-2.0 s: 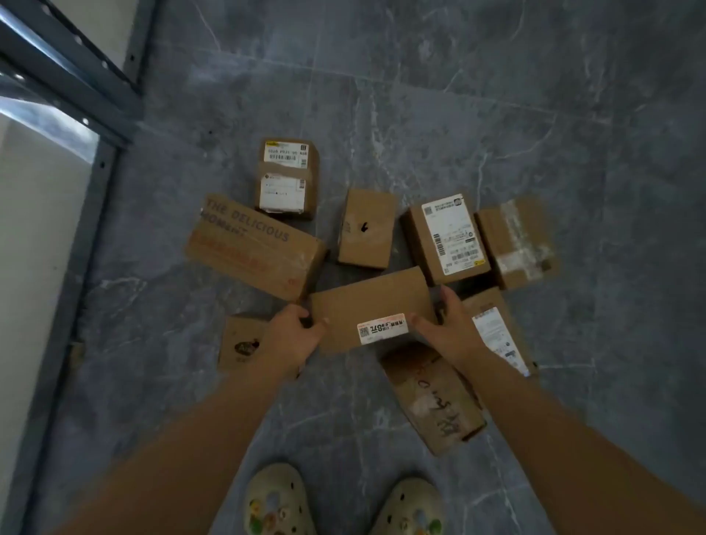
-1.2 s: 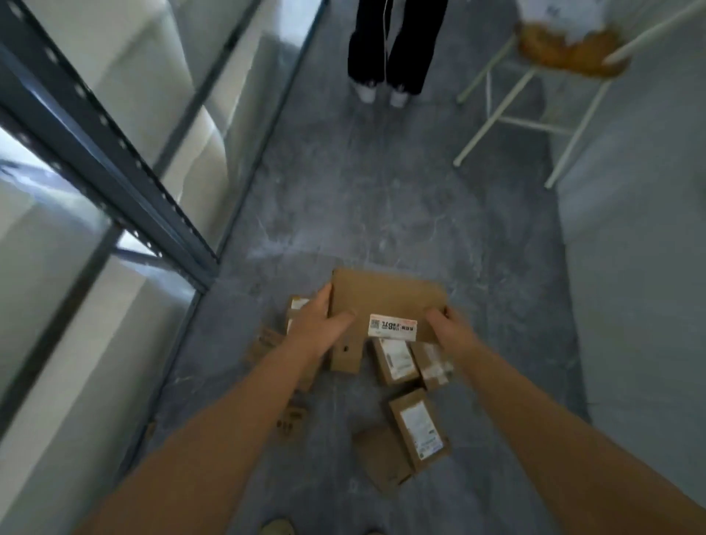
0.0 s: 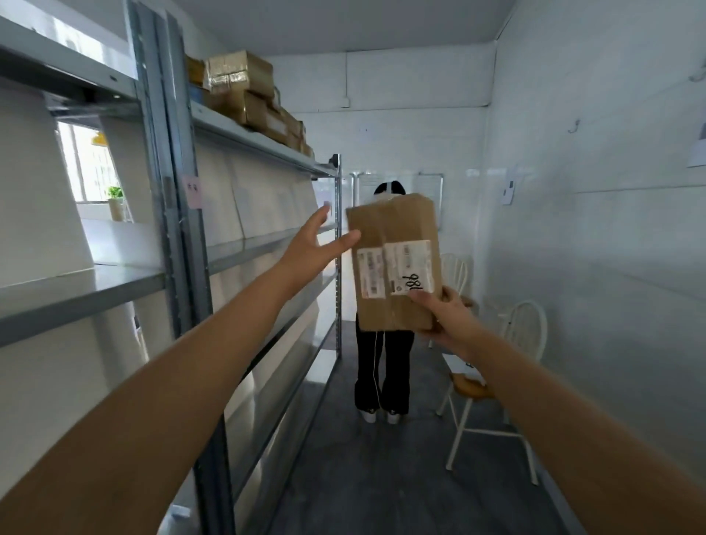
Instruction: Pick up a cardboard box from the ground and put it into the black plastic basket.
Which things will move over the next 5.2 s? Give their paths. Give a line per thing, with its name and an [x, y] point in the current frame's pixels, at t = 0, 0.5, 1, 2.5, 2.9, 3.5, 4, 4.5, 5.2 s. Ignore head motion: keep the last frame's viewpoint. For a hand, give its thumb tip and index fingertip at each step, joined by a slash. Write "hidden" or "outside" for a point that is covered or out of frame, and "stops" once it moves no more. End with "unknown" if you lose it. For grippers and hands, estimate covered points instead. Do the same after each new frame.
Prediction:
cardboard box with handwritten 7786 label: [395, 264] [345, 259] [182, 336] hidden hidden hidden hidden hidden hidden
left hand: [361, 233]/[335, 205] [306, 287]/[288, 275] [86, 325]/[73, 304] unknown
right hand: [406, 292]/[422, 288] [330, 299]/[314, 309] [265, 294]/[237, 299] unknown

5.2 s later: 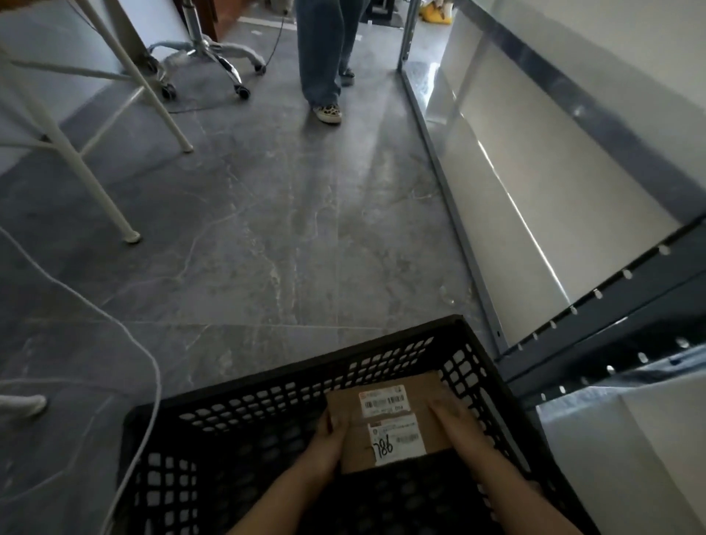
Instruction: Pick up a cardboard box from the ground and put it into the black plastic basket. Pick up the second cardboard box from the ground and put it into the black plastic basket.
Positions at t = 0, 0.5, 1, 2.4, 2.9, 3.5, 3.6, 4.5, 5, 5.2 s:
cardboard box with handwritten 7786 label: [392, 421] [449, 424] [448, 427] outside outside hidden hidden hidden hidden hidden
left hand: [348, 412]/[342, 406] [411, 391]/[396, 380] [361, 364]/[347, 357] unknown
right hand: [429, 400]/[436, 389] [490, 414]/[497, 412] [493, 417]/[502, 412] unknown

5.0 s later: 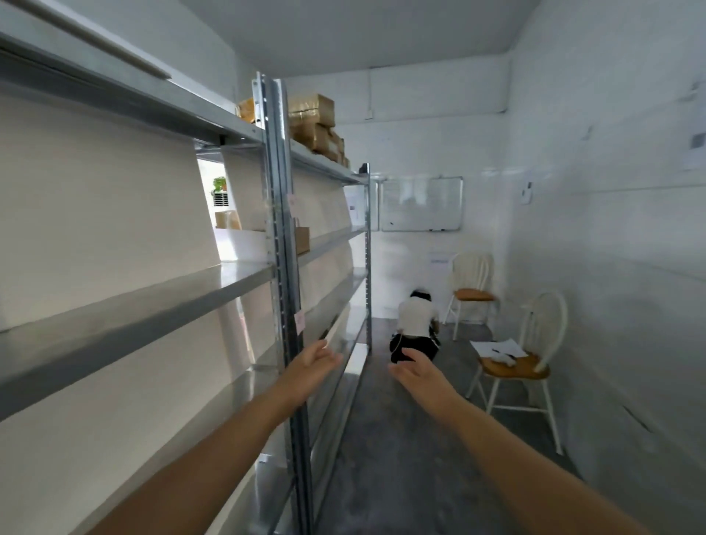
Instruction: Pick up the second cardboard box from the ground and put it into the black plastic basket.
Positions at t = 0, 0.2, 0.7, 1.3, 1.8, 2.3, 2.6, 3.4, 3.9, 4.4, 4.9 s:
flat cardboard box with large white label: hidden hidden outside outside outside outside outside [518, 505] [482, 324] [448, 265] [429, 270]
left hand: [341, 354]/[328, 341] [387, 366]/[371, 353] [435, 391]/[413, 382] [423, 446]/[410, 444] outside outside outside [499, 492]/[494, 494] [457, 316]/[453, 316] [421, 264]/[413, 250] [397, 266]/[369, 260]
right hand: [386, 364]/[394, 350] [445, 369]/[457, 358] [504, 389]/[511, 384] [481, 460]/[490, 460] outside outside outside [552, 515]/[554, 524] [509, 317]/[503, 324] [467, 265]/[466, 267] [439, 270]/[432, 276]

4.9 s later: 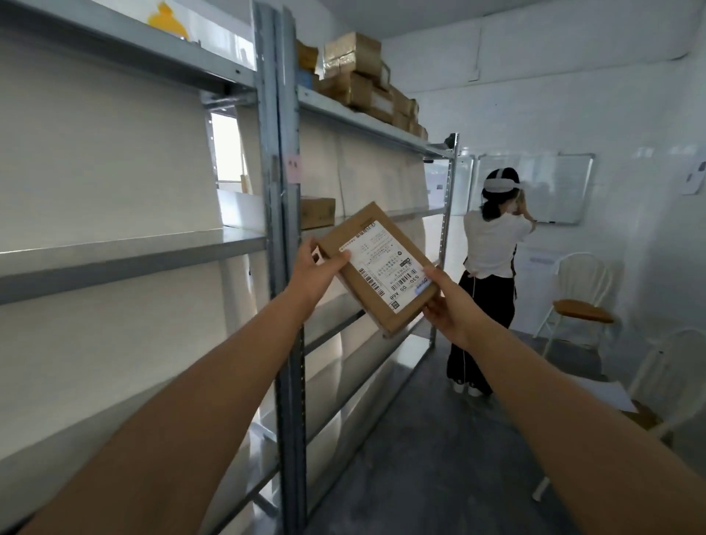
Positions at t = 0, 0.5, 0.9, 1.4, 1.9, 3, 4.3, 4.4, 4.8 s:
flat cardboard box with large white label: [381, 267] [224, 277] outside hidden hidden hidden hidden hidden hidden
left hand: [347, 254]/[322, 240] [201, 285]/[182, 270] outside unknown
right hand: [418, 270]/[411, 276] [267, 299]/[255, 302] outside unknown

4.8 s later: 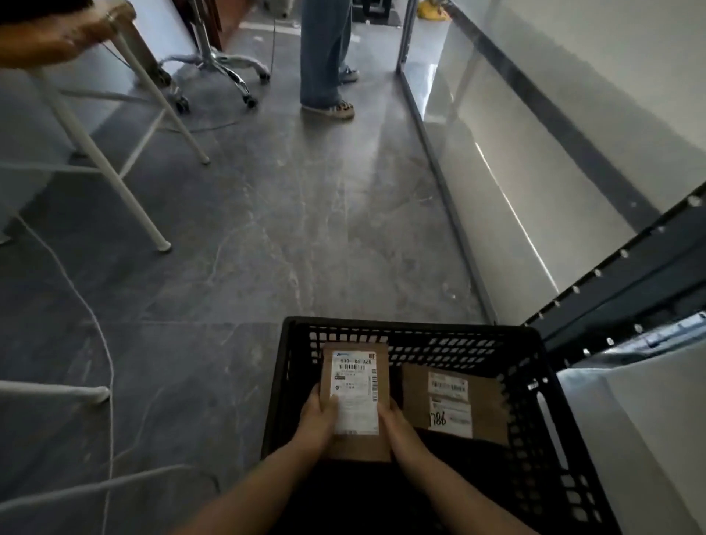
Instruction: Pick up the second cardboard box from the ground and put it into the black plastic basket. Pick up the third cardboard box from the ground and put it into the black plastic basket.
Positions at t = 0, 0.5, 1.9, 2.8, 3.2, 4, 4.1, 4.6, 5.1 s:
flat cardboard box with large white label: [355, 400] [334, 406] [333, 410] [336, 401] hidden hidden hidden hidden hidden
left hand: [333, 394]/[330, 384] [308, 401]/[307, 390] [346, 412]/[304, 380] [366, 399]/[314, 365] outside unknown
right hand: [372, 396]/[369, 390] [346, 400]/[350, 389] [384, 410]/[395, 396] [407, 418]/[414, 403] outside unknown

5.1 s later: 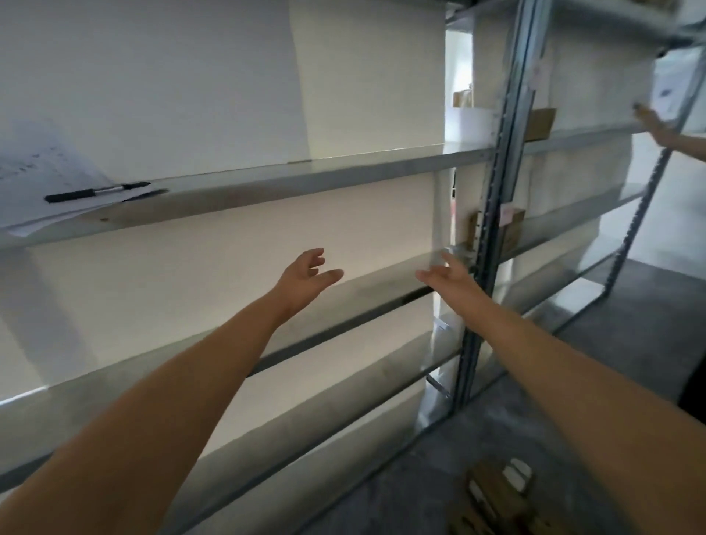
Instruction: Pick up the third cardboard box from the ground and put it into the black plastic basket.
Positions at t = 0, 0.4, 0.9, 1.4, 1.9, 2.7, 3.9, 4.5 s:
small cardboard box with two white labels and yellow logo: [517, 474] [517, 474] [517, 474] [517, 474] [517, 474] [517, 474] [570, 342] [586, 223]
left hand: [341, 268]/[324, 248] [432, 283]/[423, 267] [536, 339]/[530, 324] [583, 316]/[571, 305] [558, 317]/[550, 312] [510, 426]/[512, 421] [561, 330]/[571, 335] [573, 213]/[580, 208]
right hand: [414, 270]/[437, 250] [505, 297]/[536, 285] [610, 375]/[663, 378] [657, 346]/[695, 350] [610, 346]/[637, 355] [544, 461]/[551, 468] [581, 350]/[582, 346] [601, 227]/[595, 224]

